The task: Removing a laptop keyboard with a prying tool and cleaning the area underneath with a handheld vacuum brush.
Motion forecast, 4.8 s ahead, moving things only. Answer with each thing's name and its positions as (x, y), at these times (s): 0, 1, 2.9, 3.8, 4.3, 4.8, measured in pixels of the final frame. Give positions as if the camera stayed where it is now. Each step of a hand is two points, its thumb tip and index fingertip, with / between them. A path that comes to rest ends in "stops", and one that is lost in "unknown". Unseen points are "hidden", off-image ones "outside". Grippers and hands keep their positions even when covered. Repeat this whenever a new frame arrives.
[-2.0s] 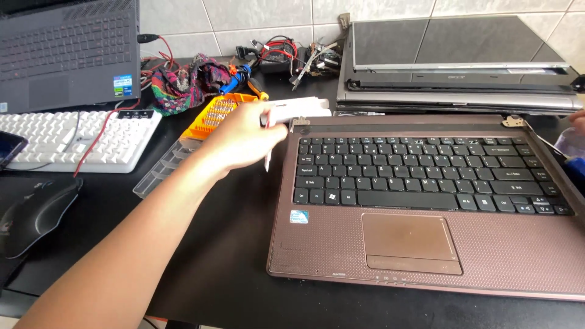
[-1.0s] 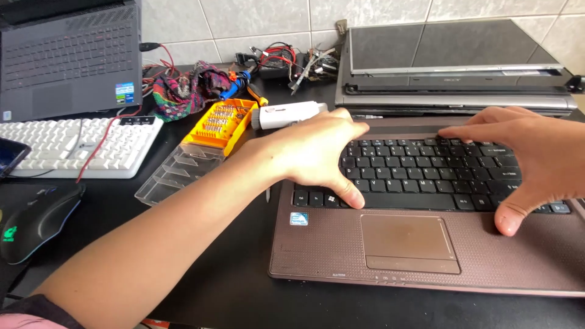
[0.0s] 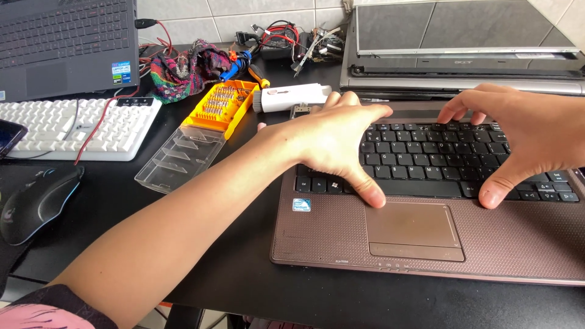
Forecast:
white and grey cleaning brush: (292, 97) (292, 97) (294, 95) (361, 70) (373, 88) (388, 99)
left hand: (381, 211)/(390, 108) (384, 213)/(382, 114) (276, 110)/(285, 95) (386, 123)/(391, 94) (388, 127)/(383, 111) (404, 147)/(397, 119)
right hand: (479, 206)/(442, 123) (481, 208)/(443, 111) unknown

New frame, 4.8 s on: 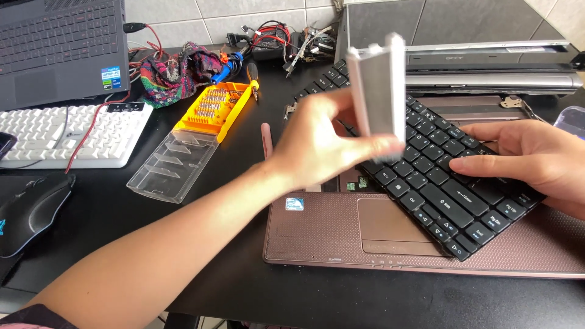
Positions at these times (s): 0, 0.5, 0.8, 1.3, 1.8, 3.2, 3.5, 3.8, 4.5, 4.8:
black laptop keyboard: (418, 151) (415, 149) (429, 155) (417, 149) (423, 153) (413, 150) (424, 171) (413, 149) (413, 149) (419, 152)
white and grey cleaning brush: (379, 99) (370, 89) (397, 109) (383, 99) (387, 114) (339, 75) (418, 110) (380, 89) (388, 92) (406, 107)
left hand: (395, 146)/(389, 118) (391, 138)/(379, 112) (413, 159)/(397, 131) (397, 145)/(383, 119) (405, 163)/(393, 130) (367, 116)/(353, 78) (420, 157)/(418, 112) (390, 129)/(371, 95) (394, 134)/(385, 76) (401, 147)/(393, 112)

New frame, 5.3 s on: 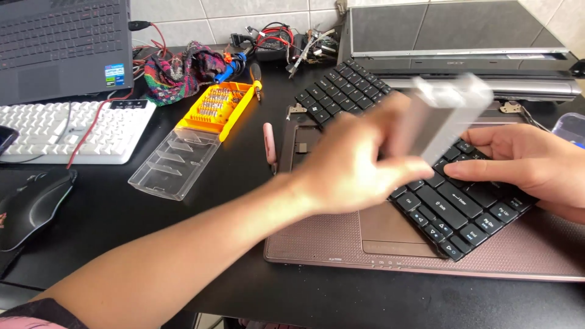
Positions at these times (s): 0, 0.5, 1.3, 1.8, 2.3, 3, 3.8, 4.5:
black laptop keyboard: (428, 178) (415, 158) (409, 148) (411, 149) (411, 150) (417, 144) stops
white and grey cleaning brush: (437, 121) (440, 137) (364, 56) (391, 59) (408, 88) (396, 96) (400, 118) (386, 113)
left hand: (419, 161)/(413, 120) (422, 169)/(396, 144) (382, 99)/(373, 65) (404, 102)/(397, 58) (406, 124)/(405, 87) (392, 145)/(398, 112) (379, 157)/(373, 123) (375, 165)/(390, 140)

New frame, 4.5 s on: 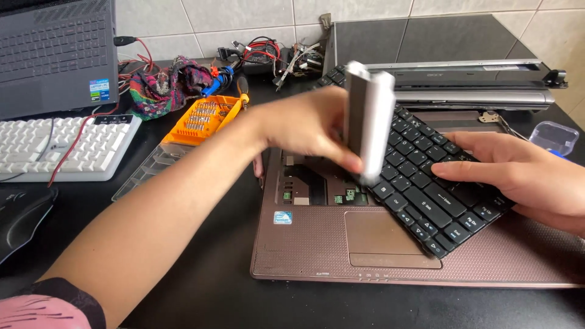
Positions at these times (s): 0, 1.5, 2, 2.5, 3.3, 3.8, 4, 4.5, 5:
white and grey cleaning brush: (368, 123) (320, 57) (321, 59) (332, 64) (398, 99) (407, 102) (341, 66) (372, 79) (384, 90)
left hand: (359, 174)/(373, 149) (345, 81)/(341, 80) (346, 93)/(341, 82) (350, 104)/(350, 82) (406, 137)/(403, 116) (411, 138)/(404, 114) (359, 97)/(351, 77) (383, 117)/(380, 89) (394, 133)/(390, 108)

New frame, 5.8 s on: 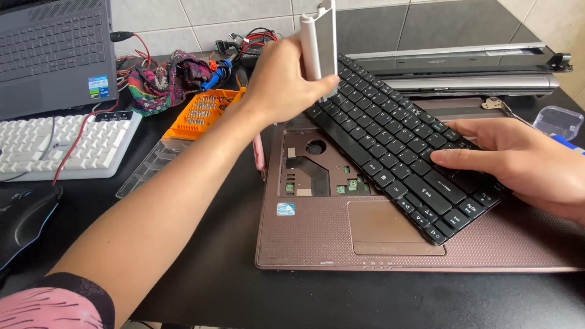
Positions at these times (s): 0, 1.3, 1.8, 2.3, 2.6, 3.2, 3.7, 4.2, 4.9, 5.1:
black laptop keyboard: (400, 139) (399, 141) (399, 141) (400, 141) (407, 161) (399, 147) (399, 143) (398, 141) (400, 142) (401, 151)
white and grey cleaning brush: (320, 49) (375, 72) (342, 56) (336, 57) (417, 102) (433, 108) (379, 72) (334, 54) (385, 81) (405, 96)
left hand: (339, 82)/(325, 73) (387, 114)/(378, 99) (360, 96)/(353, 82) (354, 93)/(346, 78) (416, 144)/(411, 113) (430, 152)/(421, 126) (390, 116)/(379, 106) (352, 92)/(336, 86) (392, 124)/(380, 110) (408, 141)/(392, 129)

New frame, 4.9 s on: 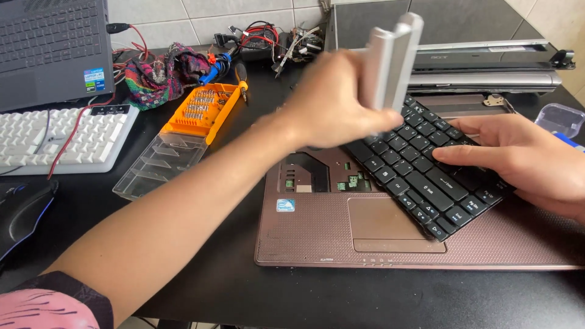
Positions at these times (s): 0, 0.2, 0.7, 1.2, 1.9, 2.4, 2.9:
white and grey cleaning brush: (388, 75) (410, 90) (435, 108) (367, 57) (308, 38) (300, 36) (319, 23)
left hand: (395, 119)/(383, 104) (411, 136)/(396, 123) (431, 148)/(417, 129) (375, 99)/(358, 90) (335, 64)/(324, 66) (329, 55)/(321, 59) (314, 7)/(334, 25)

